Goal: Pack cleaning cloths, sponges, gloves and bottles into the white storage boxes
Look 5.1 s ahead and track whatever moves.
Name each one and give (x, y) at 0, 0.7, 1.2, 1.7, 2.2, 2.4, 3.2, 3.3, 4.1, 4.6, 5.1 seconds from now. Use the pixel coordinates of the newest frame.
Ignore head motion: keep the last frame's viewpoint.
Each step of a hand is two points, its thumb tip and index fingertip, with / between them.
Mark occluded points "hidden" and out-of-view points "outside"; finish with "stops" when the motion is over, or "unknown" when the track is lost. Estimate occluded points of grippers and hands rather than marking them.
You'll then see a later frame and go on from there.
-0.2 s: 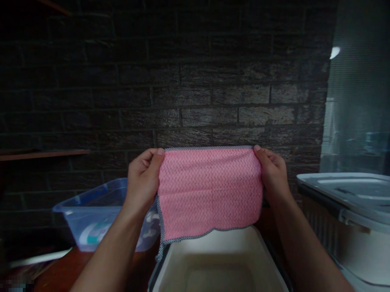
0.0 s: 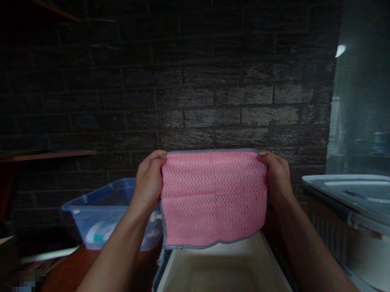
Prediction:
pink cleaning cloth with checkered trim: (214, 198) (215, 196) (213, 185) (209, 182) (214, 183) (215, 183) (224, 228) (222, 223) (213, 192) (215, 185) (218, 191)
left hand: (167, 159)/(170, 160) (176, 160)/(177, 158) (172, 155)/(168, 151) (167, 155)/(164, 151) (169, 157)/(165, 153) (170, 157)/(165, 153) (216, 183)/(220, 189) (214, 179)/(218, 187) (174, 155)/(177, 156) (174, 155)/(178, 157) (180, 157)/(183, 161)
right hand: (258, 158)/(259, 161) (258, 157)/(259, 166) (254, 150)/(255, 162) (254, 150)/(252, 160) (255, 151)/(253, 161) (256, 150)/(253, 161) (219, 198)/(211, 204) (223, 188)/(216, 187) (247, 153)/(244, 163) (253, 150)/(253, 162) (254, 151)/(250, 160)

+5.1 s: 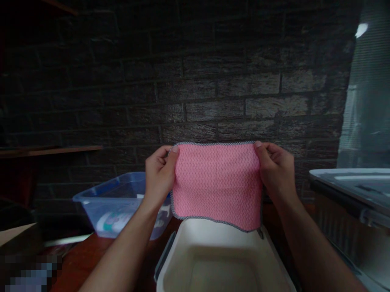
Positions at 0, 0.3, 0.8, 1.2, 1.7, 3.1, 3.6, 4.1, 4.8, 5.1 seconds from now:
pink cleaning cloth with checkered trim: (218, 184) (218, 187) (217, 179) (212, 177) (215, 181) (206, 210) (225, 223) (226, 198) (227, 171) (217, 175)
left hand: (179, 149)/(182, 153) (179, 149)/(182, 154) (178, 148)/(179, 153) (172, 147)/(175, 150) (172, 147)/(177, 155) (205, 163)/(206, 172) (202, 177)/(209, 169) (209, 175)/(212, 174) (201, 169)/(204, 165) (188, 157)/(187, 166)
right hand: (257, 142)/(252, 152) (257, 143)/(258, 154) (261, 143)/(260, 154) (255, 142)/(255, 153) (259, 141)/(259, 153) (216, 204)/(210, 192) (234, 167)/(231, 173) unknown

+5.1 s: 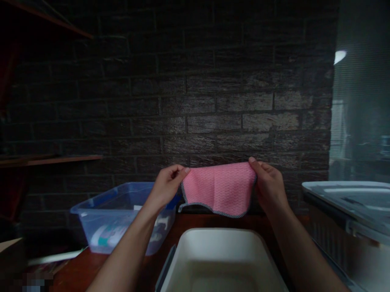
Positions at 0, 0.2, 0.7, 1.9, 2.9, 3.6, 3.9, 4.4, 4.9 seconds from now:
pink cleaning cloth with checkered trim: (218, 187) (216, 186) (206, 184) (208, 212) (222, 219) (219, 216) (219, 215) (218, 212) (221, 235)
left hand: (191, 170)/(189, 178) (186, 167)/(182, 176) (178, 164)/(173, 176) (205, 177)/(203, 179) (212, 184)/(208, 176) (204, 176)/(200, 169) (203, 175)/(199, 168) (196, 171)/(197, 165) (213, 192)/(218, 192)
right hand: (252, 159)/(252, 166) (251, 161)/(255, 156) (237, 168)/(239, 174) (224, 184)/(231, 179) (231, 185)/(231, 181) (229, 178)/(230, 176) (229, 175)/(226, 179) (231, 174)/(228, 174) (219, 199)/(218, 190)

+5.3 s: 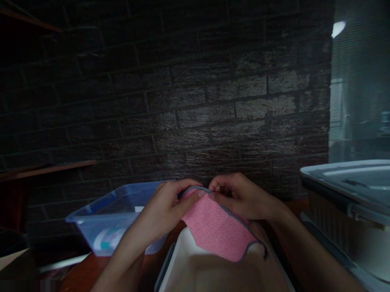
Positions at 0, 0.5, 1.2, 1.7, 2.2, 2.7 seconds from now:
pink cleaning cloth with checkered trim: (217, 225) (208, 226) (208, 215) (210, 216) (206, 215) (188, 198)
left hand: (204, 192)/(208, 195) (200, 186)/(202, 193) (198, 184)/(204, 181) (196, 182)/(199, 182) (188, 177)/(190, 177) (163, 166)/(165, 165)
right hand: (212, 196)/(213, 202) (209, 207)/(211, 198) (212, 189)/(215, 192) (213, 193)/(215, 195) (222, 199)/(225, 204) (215, 194)/(218, 196)

